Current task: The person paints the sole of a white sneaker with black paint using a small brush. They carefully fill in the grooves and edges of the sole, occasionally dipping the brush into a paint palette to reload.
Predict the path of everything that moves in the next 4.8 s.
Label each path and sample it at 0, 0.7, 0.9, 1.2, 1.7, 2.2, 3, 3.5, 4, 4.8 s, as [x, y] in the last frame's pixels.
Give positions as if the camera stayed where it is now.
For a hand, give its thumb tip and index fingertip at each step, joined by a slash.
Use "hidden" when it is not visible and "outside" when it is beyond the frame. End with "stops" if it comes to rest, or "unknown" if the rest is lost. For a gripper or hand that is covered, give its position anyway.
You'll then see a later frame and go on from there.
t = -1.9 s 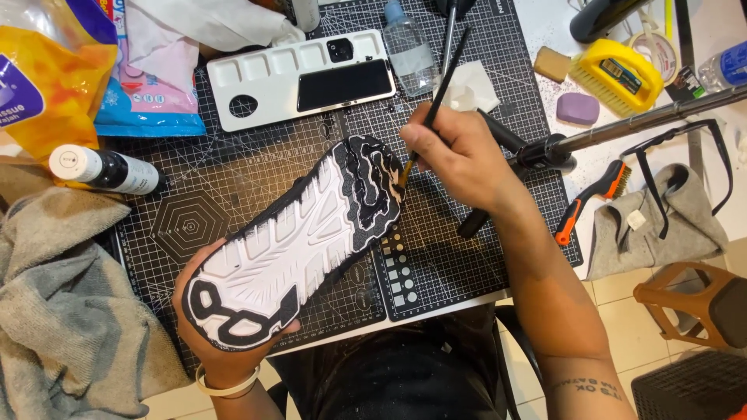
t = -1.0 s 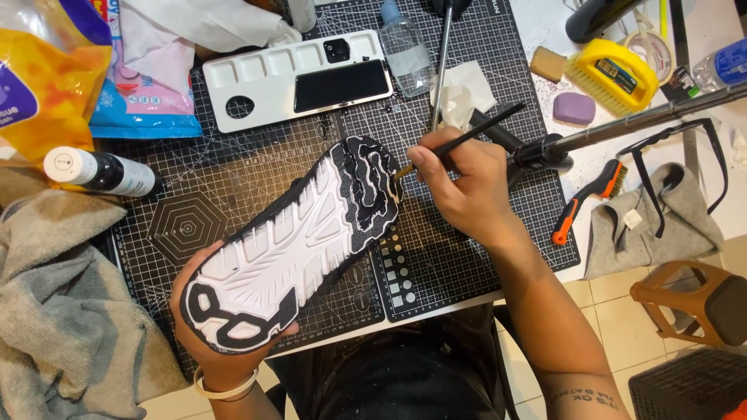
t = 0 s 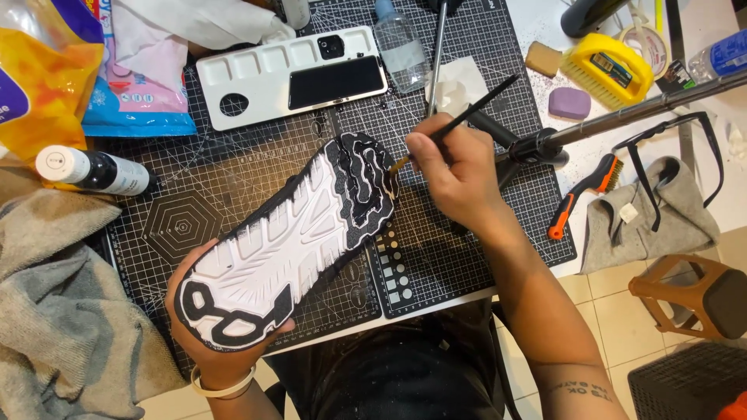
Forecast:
thin black paintbrush: [451, 126] [438, 142] [440, 151] [446, 140] [457, 158] [456, 149] [469, 158] [428, 127] [406, 159] [418, 130]
right hand: [412, 137]/[409, 151] [407, 149]/[404, 157] [404, 161]/[401, 168] [407, 156]/[403, 169] [423, 179]/[418, 189] [418, 165]/[416, 173] [427, 170]/[421, 170] [388, 133]/[388, 140] [386, 175]/[380, 170] [389, 154]/[382, 160]

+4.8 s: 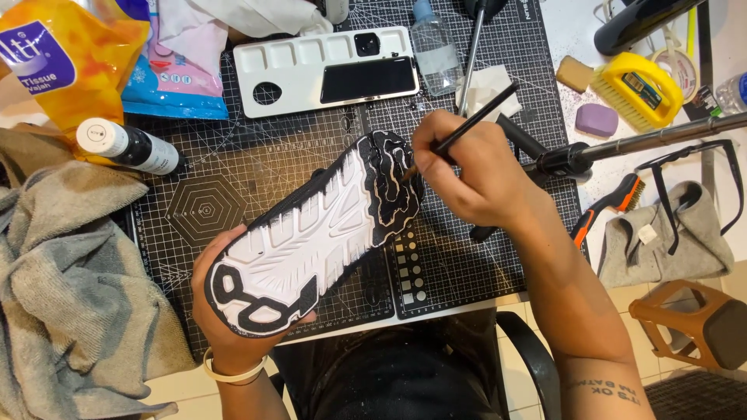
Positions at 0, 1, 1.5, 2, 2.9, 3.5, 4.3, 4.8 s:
black and white sneaker: [313, 233] [314, 233] [315, 233] [328, 249] [354, 238] stops
thin black paintbrush: [459, 133] [477, 175] [483, 164] [433, 24] [495, 119] [477, 178] [482, 147] [462, 123]
left hand: [312, 316]/[223, 239] [312, 315]/[223, 238] [312, 315]/[223, 239] [323, 328]/[241, 245] [348, 312]/[269, 235] stops
right hand: [428, 154]/[419, 160] [429, 194]/[424, 204] [434, 177]/[431, 186] [401, 25]/[405, 35] [490, 102]/[473, 123] [420, 183]/[420, 191] [434, 156]/[434, 160] [418, 134]/[422, 138]

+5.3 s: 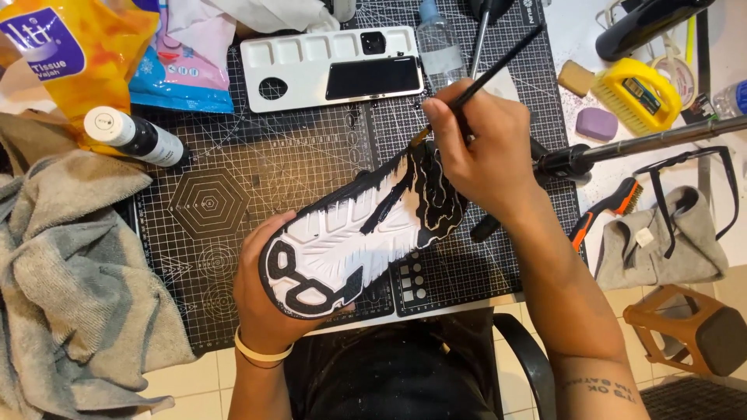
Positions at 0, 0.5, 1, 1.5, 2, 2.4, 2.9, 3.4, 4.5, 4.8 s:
thin black paintbrush: [473, 89] [468, 82] [465, 132] [462, 163] [471, 140] [472, 173] [457, 217] [481, 99] [475, 148] [483, 193]
right hand: [432, 104]/[434, 118] [426, 103]/[427, 117] [419, 136]/[419, 150] [417, 180]/[418, 196] [424, 152]/[424, 156] [429, 171]/[424, 180] [414, 221]/[405, 227] [474, 81]/[458, 113] [479, 122]/[464, 145] [447, 194]/[436, 201]

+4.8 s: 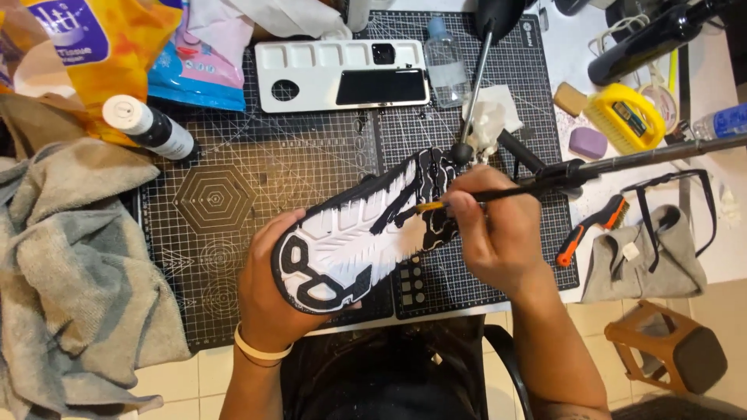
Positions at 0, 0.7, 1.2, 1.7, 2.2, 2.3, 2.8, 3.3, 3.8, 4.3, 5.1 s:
thin black paintbrush: [490, 196] [485, 217] [483, 202] [497, 202] [484, 209] [486, 178] [483, 149] [479, 152] [494, 167] [489, 149] [495, 170]
right hand: [457, 195]/[445, 203] [440, 210]/[435, 215] [447, 201]/[436, 210] [457, 190]/[446, 193] [443, 200]/[431, 207] [453, 178]/[437, 186] [444, 149]/[436, 158] [449, 146]/[440, 155] [455, 162]/[444, 172] [459, 154]/[446, 170] [461, 160]/[448, 169]

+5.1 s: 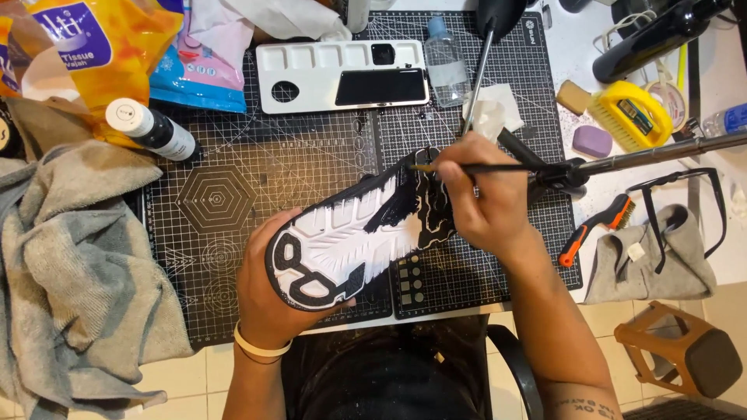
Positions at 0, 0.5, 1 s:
thin black paintbrush: [487, 168] [482, 163] [450, 144]
right hand: [452, 158]/[440, 167] [439, 167]/[431, 182] [404, 163]/[408, 171]

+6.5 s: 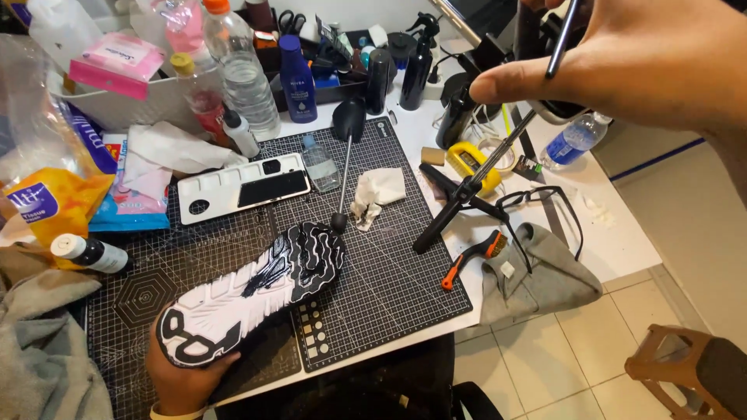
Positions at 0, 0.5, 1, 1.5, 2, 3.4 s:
black and white sneaker: [251, 292] [258, 286] [237, 308] [212, 279] [222, 272] [229, 280]
thin black paintbrush: hidden hidden hidden [267, 130] [274, 126] [280, 272]
left hand: [237, 350]/[169, 307] [246, 345]/[179, 299] [232, 360]/[173, 305] [207, 336]/[154, 283] [196, 329]/[170, 279] [208, 333]/[170, 288]

